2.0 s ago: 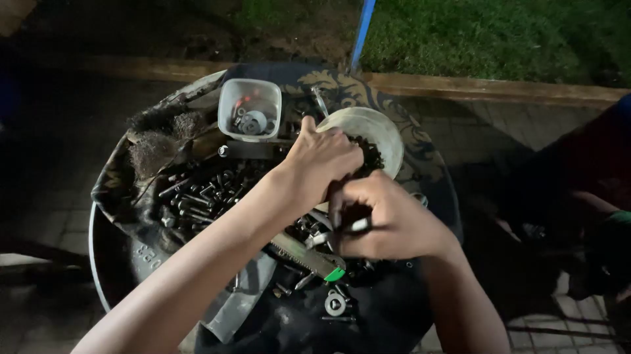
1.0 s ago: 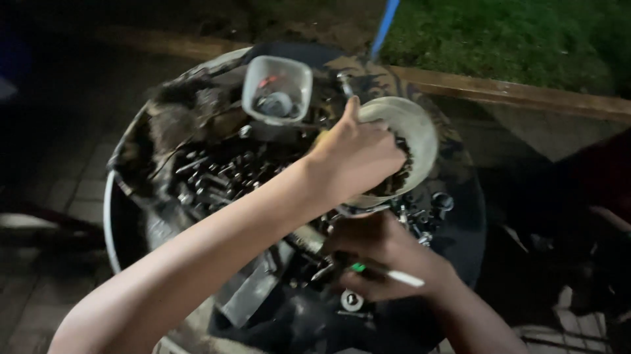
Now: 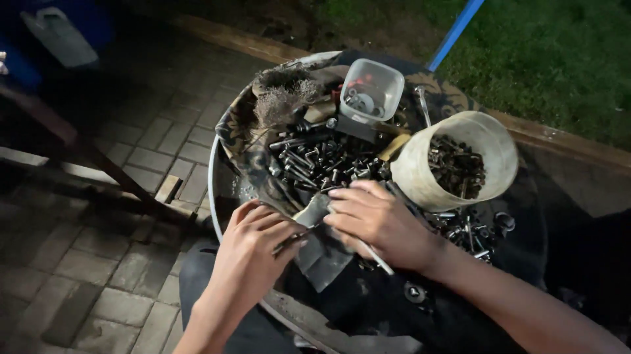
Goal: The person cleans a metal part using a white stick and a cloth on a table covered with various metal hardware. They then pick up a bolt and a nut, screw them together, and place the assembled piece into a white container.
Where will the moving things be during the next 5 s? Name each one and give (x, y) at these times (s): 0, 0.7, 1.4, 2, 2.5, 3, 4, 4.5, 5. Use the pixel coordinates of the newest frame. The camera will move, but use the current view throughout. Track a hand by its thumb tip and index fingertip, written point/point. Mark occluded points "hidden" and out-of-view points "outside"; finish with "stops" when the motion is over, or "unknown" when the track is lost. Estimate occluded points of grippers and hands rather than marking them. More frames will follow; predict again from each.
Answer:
white stick with wire brush tip: (371, 253) (378, 244) (381, 274) (377, 257) (373, 252) (382, 243) (381, 250) (381, 252) (376, 266)
small dark metal bolt: (290, 241) (301, 234) (307, 240) (308, 245) (309, 246) stops
left hand: (308, 242)/(301, 235) (308, 243)/(308, 242) (307, 246)/(306, 249) (307, 250)/(305, 253) (300, 254)/(304, 240) (308, 258)/(306, 238) (301, 258)/(305, 239) (306, 257)/(307, 251) (307, 262)/(305, 240)
right hand: (337, 235)/(326, 223) (343, 240)/(347, 239) (339, 264)/(349, 262) (343, 257)/(346, 261) (340, 251)/(345, 252) (344, 249)/(346, 249) (346, 250)/(348, 249) (342, 248)/(351, 249) (344, 252)/(353, 253)

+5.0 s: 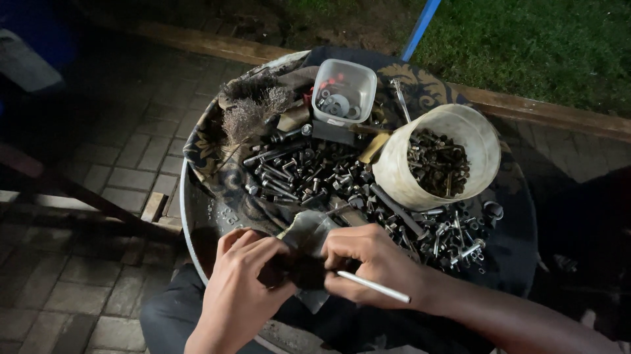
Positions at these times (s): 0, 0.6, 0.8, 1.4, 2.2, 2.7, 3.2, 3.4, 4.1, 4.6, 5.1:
white stick with wire brush tip: (363, 282) (368, 296) (363, 290) (364, 284) (364, 289) (371, 283) (367, 274) (372, 271) (369, 269) (373, 277) (365, 274)
left hand: (293, 284)/(288, 262) (286, 283)/(283, 270) (287, 284)/(287, 262) (295, 280)/(296, 247) (294, 278)/(298, 249) (293, 281)/(296, 252) (295, 280)/(299, 254) (297, 281)/(301, 253) (294, 281)/(294, 262) (301, 280)/(299, 263) (295, 281)/(299, 261)
right hand: (328, 271)/(337, 272) (333, 297)/(342, 282) (332, 285)/(340, 276) (330, 277)/(339, 272) (329, 284)/(341, 276) (335, 283)/(347, 274) (336, 273)/(341, 269) (338, 274)/(341, 271) (336, 269)/(338, 266) (339, 280)/(347, 279) (333, 275)/(334, 274)

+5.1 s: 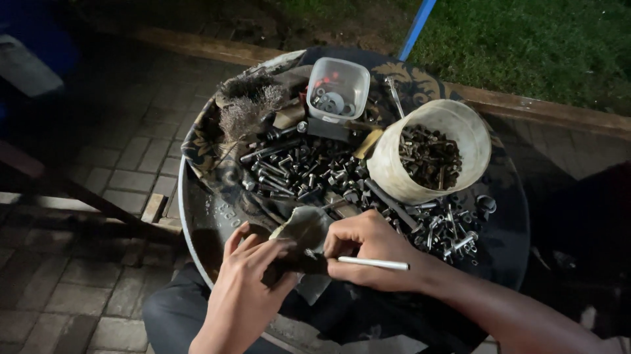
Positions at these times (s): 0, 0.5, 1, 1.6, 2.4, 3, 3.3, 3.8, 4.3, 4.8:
white stick with wire brush tip: (361, 262) (365, 271) (370, 259) (367, 261) (371, 255) (372, 258) (389, 241) (379, 241) (379, 243) (383, 235)
small dark metal bolt: (299, 262) (297, 265) (297, 263) (299, 265) (300, 263) (302, 263) (301, 267) (310, 254) (314, 260) (307, 245)
left hand: (293, 271)/(297, 251) (296, 271)/(294, 248) (297, 271)/(293, 256) (296, 276)/(292, 260) (302, 280)/(295, 255) (299, 277)/(295, 261) (301, 271)/(291, 274) (301, 265)/(292, 272) (313, 268)/(291, 267) (307, 249)/(310, 237)
right hand: (330, 263)/(330, 263) (338, 279)/(351, 273) (328, 264)/(333, 265) (337, 275)/(349, 272) (335, 269)/(340, 268) (346, 274)/(351, 273) (339, 242)/(349, 244) (332, 242)/(332, 239) (336, 244)/(336, 240) (342, 236)/(349, 233)

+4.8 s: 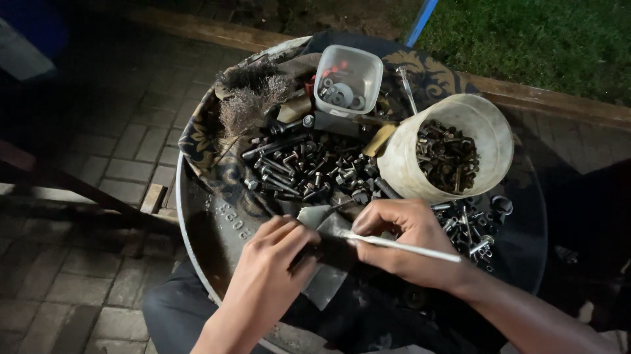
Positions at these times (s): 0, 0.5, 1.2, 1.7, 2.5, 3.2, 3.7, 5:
white stick with wire brush tip: (396, 245) (393, 277) (392, 269) (393, 260) (387, 257) (394, 260) (387, 251) (389, 241)
small dark metal bolt: (314, 252) (314, 251) (318, 253) (315, 250) (314, 243) (315, 239) (315, 236) (319, 235)
left hand: (313, 256)/(317, 243) (318, 254)/(312, 249) (313, 252)/(310, 255) (308, 260)/(305, 257) (310, 245)/(305, 257) (307, 248)/(298, 243) (319, 237)/(304, 241) (313, 242)/(316, 229)
right hand: (352, 244)/(359, 241) (340, 269)/(368, 263) (346, 254)/(361, 259) (344, 249)/(360, 253) (351, 254)/(361, 255) (360, 266)/(376, 254) (350, 251)/(358, 246) (355, 240)/(356, 244)

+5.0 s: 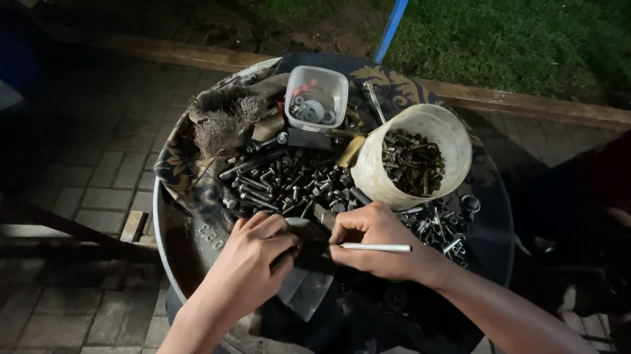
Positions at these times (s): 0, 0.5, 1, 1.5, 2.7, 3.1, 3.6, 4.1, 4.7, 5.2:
white stick with wire brush tip: (366, 247) (367, 280) (371, 257) (371, 255) (364, 265) (367, 266) (371, 271) (369, 248) (368, 267) (370, 254)
left hand: (295, 255)/(297, 242) (287, 253)/(287, 252) (292, 261)/(282, 262) (296, 258)/(286, 258) (294, 257)/(286, 258) (292, 255)/(285, 258) (286, 257)/(281, 262) (292, 253)/(287, 256) (289, 258)/(286, 259) (293, 256)/(295, 246)
right hand: (334, 249)/(335, 253) (320, 277)/(334, 272) (330, 247)/(334, 250) (329, 249)/(335, 251) (321, 272)/(334, 254) (319, 273)/(336, 257) (322, 280)/(346, 266) (323, 251)/(336, 255) (323, 272)/(339, 258) (331, 253)/(340, 255)

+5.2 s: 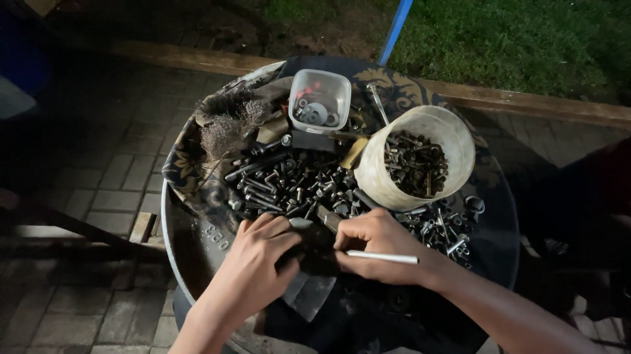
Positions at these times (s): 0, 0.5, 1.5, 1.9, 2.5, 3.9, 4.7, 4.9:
white stick with wire brush tip: (373, 256) (373, 277) (368, 272) (369, 271) (372, 269) (373, 267) (373, 257) (368, 261)
left hand: (297, 257)/(298, 248) (293, 256)/(288, 254) (292, 250)/(288, 256) (295, 252)/(291, 256) stops
right hand: (333, 254)/(343, 256) (326, 277)/(345, 271) (321, 277)/(340, 262) (321, 273)/(344, 265) (335, 272)/(345, 264) (346, 270)/(345, 265) (329, 267)/(340, 267) (330, 268)/(337, 264)

